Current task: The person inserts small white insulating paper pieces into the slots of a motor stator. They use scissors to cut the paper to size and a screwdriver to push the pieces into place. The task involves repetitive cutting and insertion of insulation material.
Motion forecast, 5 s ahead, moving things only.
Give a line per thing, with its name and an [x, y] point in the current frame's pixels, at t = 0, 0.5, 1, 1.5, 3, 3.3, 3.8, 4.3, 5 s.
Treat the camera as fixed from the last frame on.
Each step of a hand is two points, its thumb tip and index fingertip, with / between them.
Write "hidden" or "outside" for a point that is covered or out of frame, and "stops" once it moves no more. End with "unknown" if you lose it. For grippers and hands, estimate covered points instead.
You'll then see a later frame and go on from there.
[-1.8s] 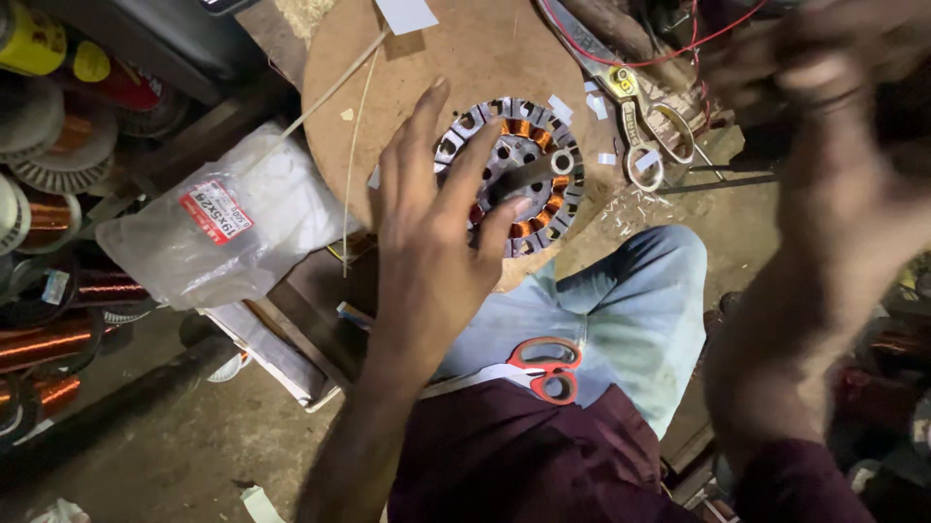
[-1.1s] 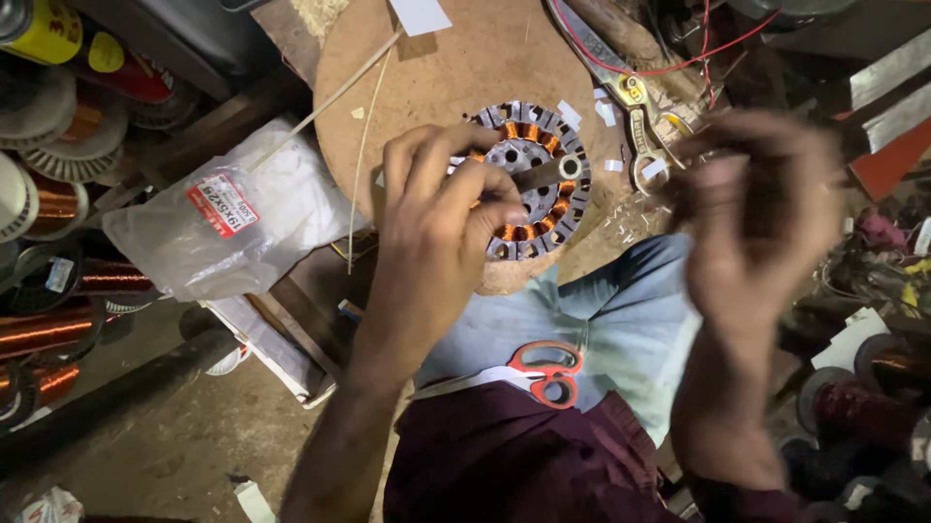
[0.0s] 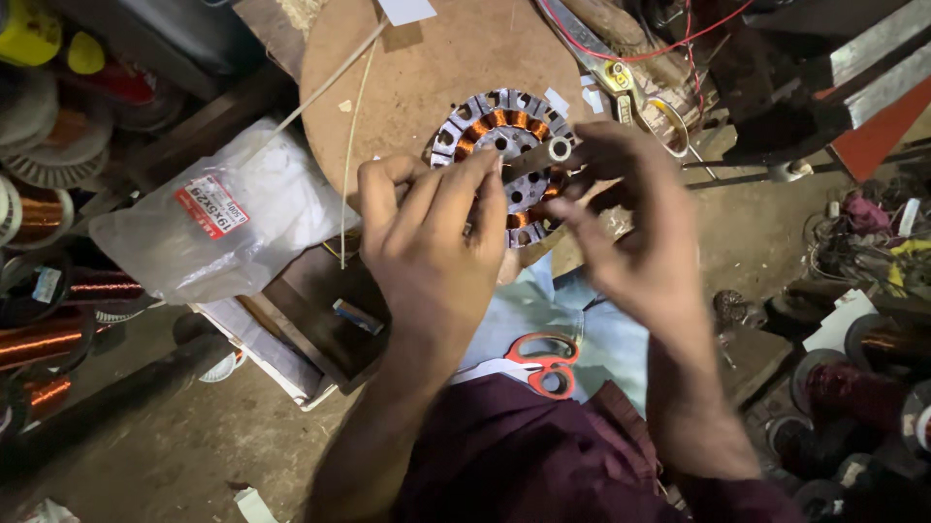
motor stator with copper windings and shaft: [505, 166] [509, 175] [503, 180] [515, 191] [528, 179] [540, 166] [539, 163] [504, 165] [505, 146]
roll of masking tape: [438, 175] [438, 175] [438, 175] [438, 175] [438, 175] [441, 189] [461, 173] hidden hidden
left hand: [490, 173]/[488, 149] [489, 196]/[445, 119] [484, 207]/[455, 151] [501, 226]/[492, 197] [460, 282]/[456, 264] [388, 236]/[388, 224] [412, 218]/[421, 207] [465, 231]/[450, 205] [556, 398]/[571, 381]
right hand: [551, 206]/[584, 135] [512, 181]/[521, 128] [496, 174]/[502, 121] [643, 162]/[509, 45] [558, 171]/[573, 159] [564, 148]/[579, 142] [568, 148]/[585, 130] [529, 164]/[536, 147] [584, 276]/[546, 280]

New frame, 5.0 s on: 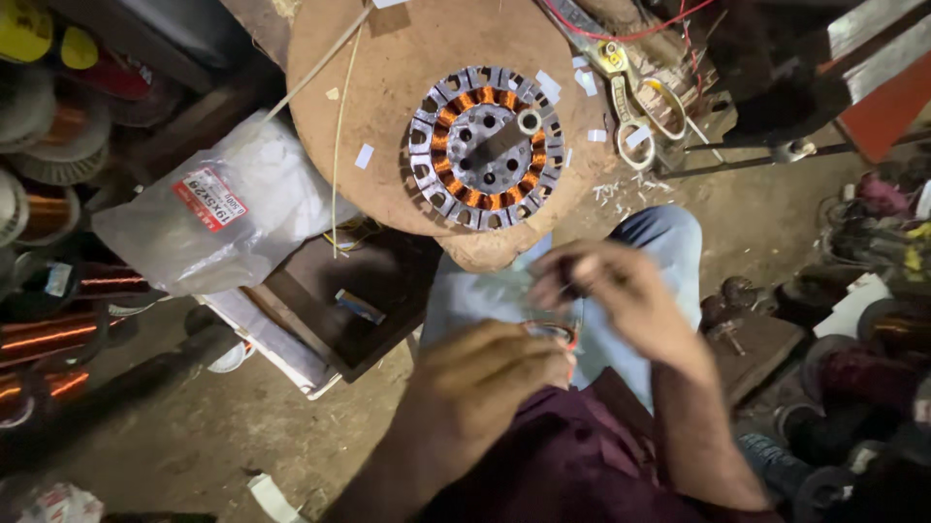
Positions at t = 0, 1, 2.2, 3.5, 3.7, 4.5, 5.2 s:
red-handled scissors: [550, 337] [523, 360] [590, 369] [538, 356] stops
left hand: [544, 386]/[559, 368] [511, 367]/[528, 365] [406, 300]/[403, 279] [524, 207]/[363, 94] [520, 210]/[354, 103] [521, 208]/[350, 99] [525, 206]/[372, 87]
right hand: [573, 262]/[536, 268] [567, 379]/[530, 337] [603, 379]/[588, 363] [492, 49]/[467, 29] [600, 164]/[550, 155] [546, 194]/[522, 155] [533, 115]/[494, 105]

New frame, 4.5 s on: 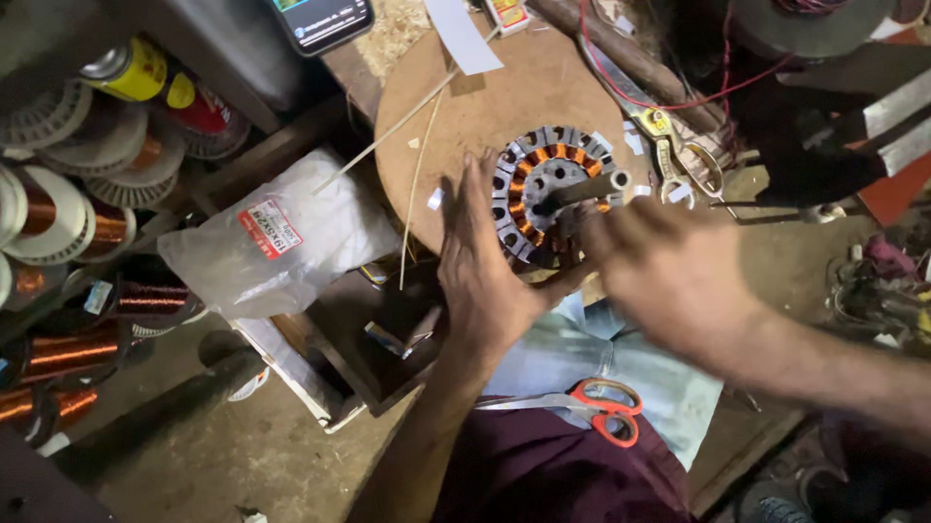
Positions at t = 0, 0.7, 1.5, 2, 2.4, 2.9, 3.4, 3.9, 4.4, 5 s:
motor stator with copper windings and shaft: [556, 196] [559, 202] [520, 161] [553, 241] [564, 222] [557, 210] stops
roll of masking tape: hidden hidden [565, 209] [574, 125] [573, 116] stops
red-handled scissors: [582, 407] [582, 407] [582, 407] [582, 407] [582, 407] [582, 407] [572, 401] [569, 396] stops
left hand: [592, 267]/[466, 160] [600, 266]/[492, 154] [486, 148]/[480, 132] [471, 223]/[459, 210] [501, 203]/[484, 193] [413, 256]/[399, 239] [267, 315]/[234, 295] [285, 304]/[277, 277] [295, 304]/[281, 269] [303, 284]/[282, 273]
right hand: [618, 258]/[599, 221] [615, 189]/[581, 177] [638, 233]/[645, 204] [600, 186]/[593, 151] [602, 179]/[601, 144] [660, 211]/[668, 183] [597, 389]/[586, 367] [588, 388]/[582, 365] [584, 385]/[584, 364] [579, 383]/[573, 354]

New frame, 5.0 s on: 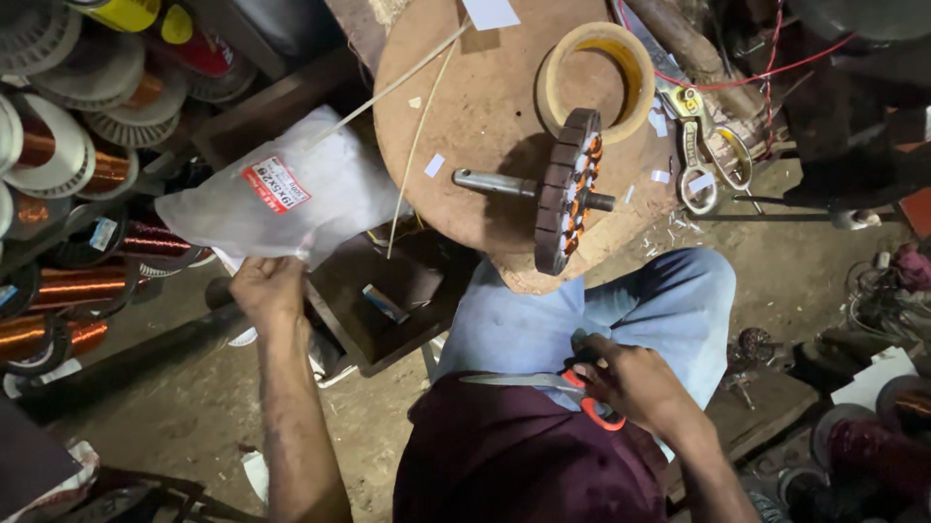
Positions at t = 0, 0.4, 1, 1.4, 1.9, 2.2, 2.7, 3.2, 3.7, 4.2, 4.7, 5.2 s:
clear plastic bag with red label: [282, 193] [288, 184] [304, 179] [317, 175] [309, 175] [311, 179] [310, 180] [307, 188] [303, 194] [289, 186] stops
bunch of small white paper pieces: hidden hidden hidden hidden hidden hidden hidden [304, 239] [303, 245] [271, 266] [457, 77] [490, 92]
left hand: [306, 245]/[286, 231] [309, 237]/[289, 218] [324, 218]/[321, 209] [334, 202]/[340, 192] [333, 205]/[322, 194] [335, 213]/[328, 204] [334, 212]/[325, 199] [312, 239]/[297, 225] [318, 237]/[306, 227] [280, 259]/[272, 243] [473, 74]/[484, 47] [463, 69]/outside

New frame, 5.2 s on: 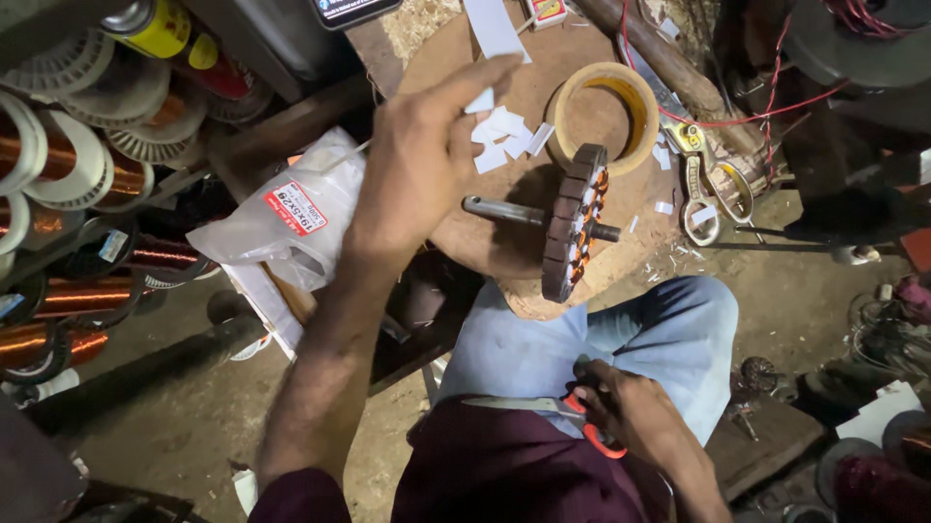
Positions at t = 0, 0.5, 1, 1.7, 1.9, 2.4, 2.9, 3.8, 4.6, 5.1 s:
red-handled scissors: [569, 410] [569, 408] [567, 406] [576, 408] [641, 389] [619, 406] [621, 402] [572, 416] stops
small white insulating paper piece: hidden hidden hidden [496, 239] [577, 311] [689, 348] [688, 348] [676, 373] [594, 370] [622, 283]
left hand: [466, 119]/[506, 54] [479, 85]/[502, 33] [337, 35]/outside [485, 252]/[471, 222] [569, 323]/[563, 292] [687, 358]/[683, 324] [685, 360]/[683, 330] [665, 378]/[667, 356] [584, 379]/[577, 371] [568, 311]/[548, 279]
right hand: [582, 390]/[580, 369] [582, 391]/[585, 373] [582, 396]/[582, 372] [626, 447]/[585, 398] [609, 440]/[619, 409] [606, 494]/[617, 423] [608, 478]/[633, 446] [608, 440]/[593, 409] [611, 386]/[609, 367] [628, 300]/[644, 273]

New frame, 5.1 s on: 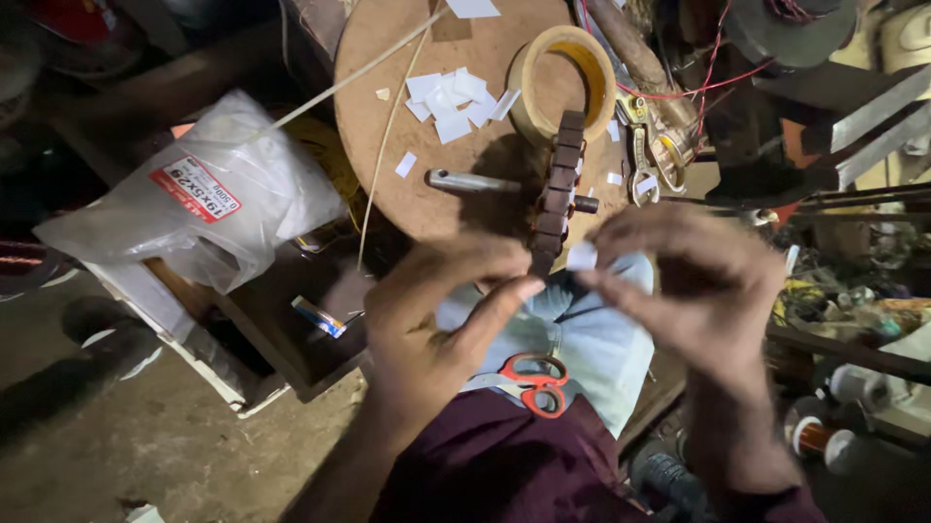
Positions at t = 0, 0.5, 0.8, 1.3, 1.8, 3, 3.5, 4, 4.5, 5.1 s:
motor stator with copper windings and shaft: [559, 190] [551, 195] [556, 197] [547, 195] [547, 198] [533, 209] stops
red-handled scissors: [516, 384] [516, 384] [516, 384] [516, 384] [516, 384] [516, 384] [516, 384] [559, 384] [620, 361] [630, 351]
small white insulating paper piece: [582, 257] [567, 222] [567, 221] [555, 232] [554, 231] [641, 226] [616, 335] [683, 335] [690, 335] hidden
left hand: [537, 289]/[517, 259] [559, 279]/[524, 207] [562, 284]/[534, 215] [556, 280]/[521, 209] [554, 280]/[515, 206] [530, 282]/[488, 214] [616, 348]/[611, 314] [676, 350]/[671, 318] [681, 346]/[679, 324] [478, 197]/[465, 185]
right hand: [588, 273]/[603, 245] [583, 240]/[586, 216] [584, 227]/[582, 211] [584, 223]/[586, 213] [576, 223]/[585, 209] [658, 222]/[665, 226] [571, 395]/[570, 372] [594, 412]/[577, 372] [594, 415]/[605, 375] [597, 381]/[602, 370]

